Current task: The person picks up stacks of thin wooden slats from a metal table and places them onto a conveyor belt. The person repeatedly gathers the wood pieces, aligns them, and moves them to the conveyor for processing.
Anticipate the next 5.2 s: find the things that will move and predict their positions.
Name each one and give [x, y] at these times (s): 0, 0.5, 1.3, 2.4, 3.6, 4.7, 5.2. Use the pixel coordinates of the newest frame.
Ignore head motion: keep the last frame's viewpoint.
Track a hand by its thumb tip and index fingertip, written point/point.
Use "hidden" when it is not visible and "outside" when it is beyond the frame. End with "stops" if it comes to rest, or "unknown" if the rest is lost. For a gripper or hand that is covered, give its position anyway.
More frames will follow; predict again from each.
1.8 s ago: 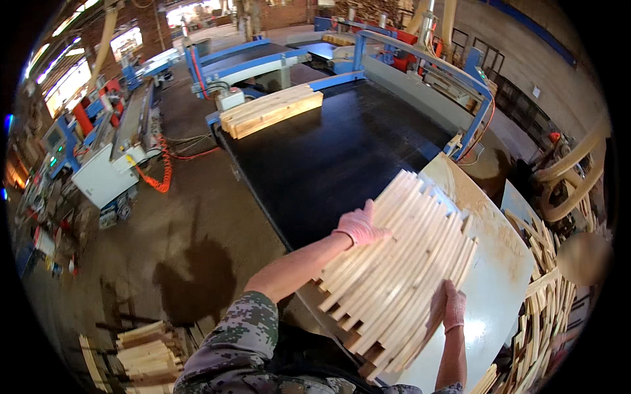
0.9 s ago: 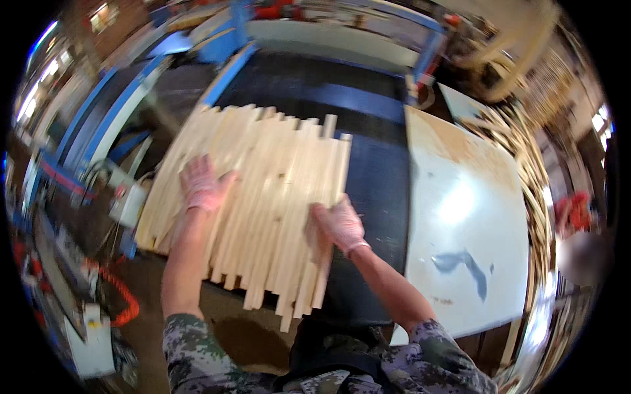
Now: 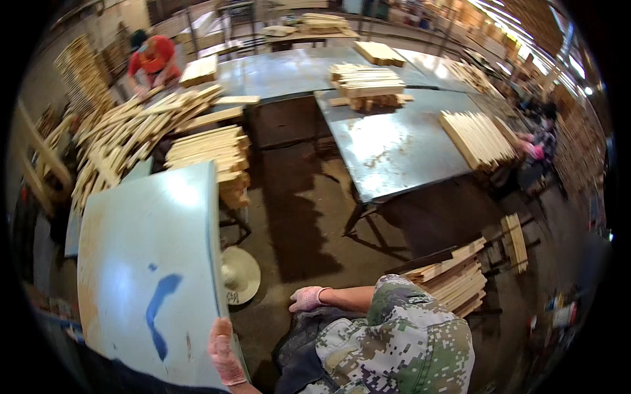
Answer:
bundle of pale wooden slats: [473, 141] [473, 141] [473, 141] [468, 141] [448, 138] [274, 176] [201, 275]
left hand: [220, 336]/[219, 322] [302, 260]/[298, 252] [357, 189]/[351, 189] [441, 160]/[434, 160] [437, 138]/[426, 139] [293, 212]/[255, 224] [198, 316]/[200, 324]
right hand: [292, 312]/[294, 304] [351, 283]/[354, 288] [405, 215]/[405, 223] [493, 163]/[498, 167] [462, 153]/[463, 162] [291, 127]/[294, 136] [182, 219]/[192, 213]

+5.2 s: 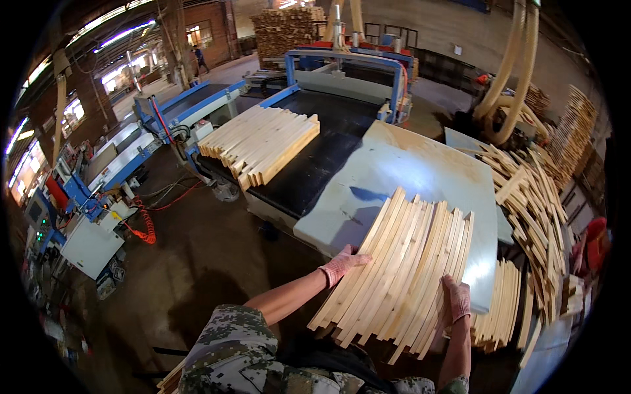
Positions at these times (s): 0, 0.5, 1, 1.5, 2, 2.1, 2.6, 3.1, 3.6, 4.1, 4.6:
bundle of pale wooden slats: [399, 274] [381, 208] [331, 167] [332, 169] [316, 169] stops
small bundle of wooden slats: hidden hidden [354, 176] [352, 175] [379, 197] [384, 203] [387, 209] stops
left hand: [371, 256]/[364, 251] [358, 193]/[339, 182] [330, 170]/[323, 157] [341, 174]/[333, 168] [371, 196]/[364, 187] [373, 202]/[369, 191] [238, 138]/[230, 129] [206, 140]/[199, 129] [216, 193]/[225, 201] [230, 257]/[227, 260] [268, 247]/[264, 248]
right hand: [449, 276]/[450, 285] [419, 212]/[422, 224] [362, 174]/[368, 175] [360, 173]/[365, 177] [384, 196]/[394, 197] [391, 201]/[398, 200] [367, 170]/[384, 163] [346, 177]/[353, 182] [336, 186]/[341, 189] [276, 260]/[275, 265] [276, 324]/[273, 324]

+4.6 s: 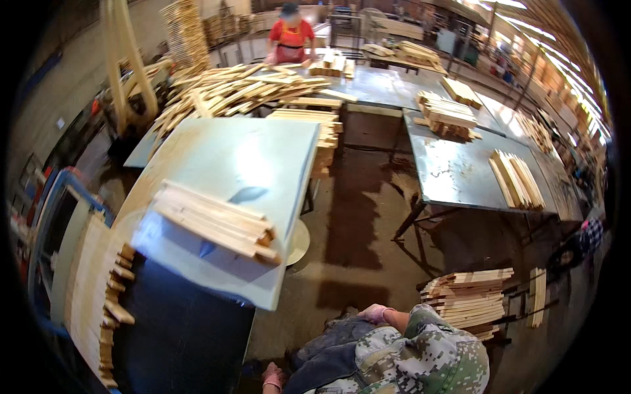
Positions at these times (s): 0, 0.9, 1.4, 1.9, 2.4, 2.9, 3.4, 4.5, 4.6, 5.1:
wide orange-toned wooden plank: hidden [518, 179] [518, 179] [518, 179] [517, 179] [515, 180] [522, 186] [522, 282] [508, 295] [487, 319]
left hand: [272, 366]/[276, 369] [326, 266]/[323, 271] [356, 221]/[354, 222] [412, 191]/[414, 190] [445, 197]/[441, 201] [455, 203]/[452, 206] [497, 195]/[494, 202] [486, 221]/[482, 226] [479, 213]/[475, 217] [466, 208]/[462, 211]
right hand: [358, 317]/[360, 321] [391, 265]/[389, 271] [433, 234]/[429, 242] [485, 211]/[483, 215] [515, 190]/[522, 188] [517, 187]/[521, 189] [525, 190]/[516, 193] [514, 288]/[512, 295] [500, 301]/[497, 309] [470, 322]/[468, 328]

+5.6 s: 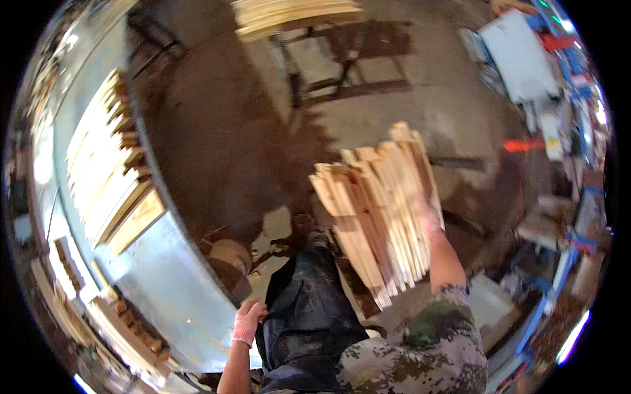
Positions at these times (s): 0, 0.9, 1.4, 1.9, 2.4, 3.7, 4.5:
large bundle of wooden slats: [108, 165] [108, 165] [107, 176] [117, 187] [117, 205] outside outside
left hand: [259, 304]/[260, 299] [185, 262]/[192, 262] [144, 227]/[153, 226] [147, 241]/[148, 250] [130, 269]/[140, 265] outside outside
right hand: [420, 197]/[421, 197] [180, 117]/[186, 102] [95, 108]/[94, 92] [102, 117]/[114, 108] [106, 129]/[115, 128] [71, 346]/[84, 333] outside

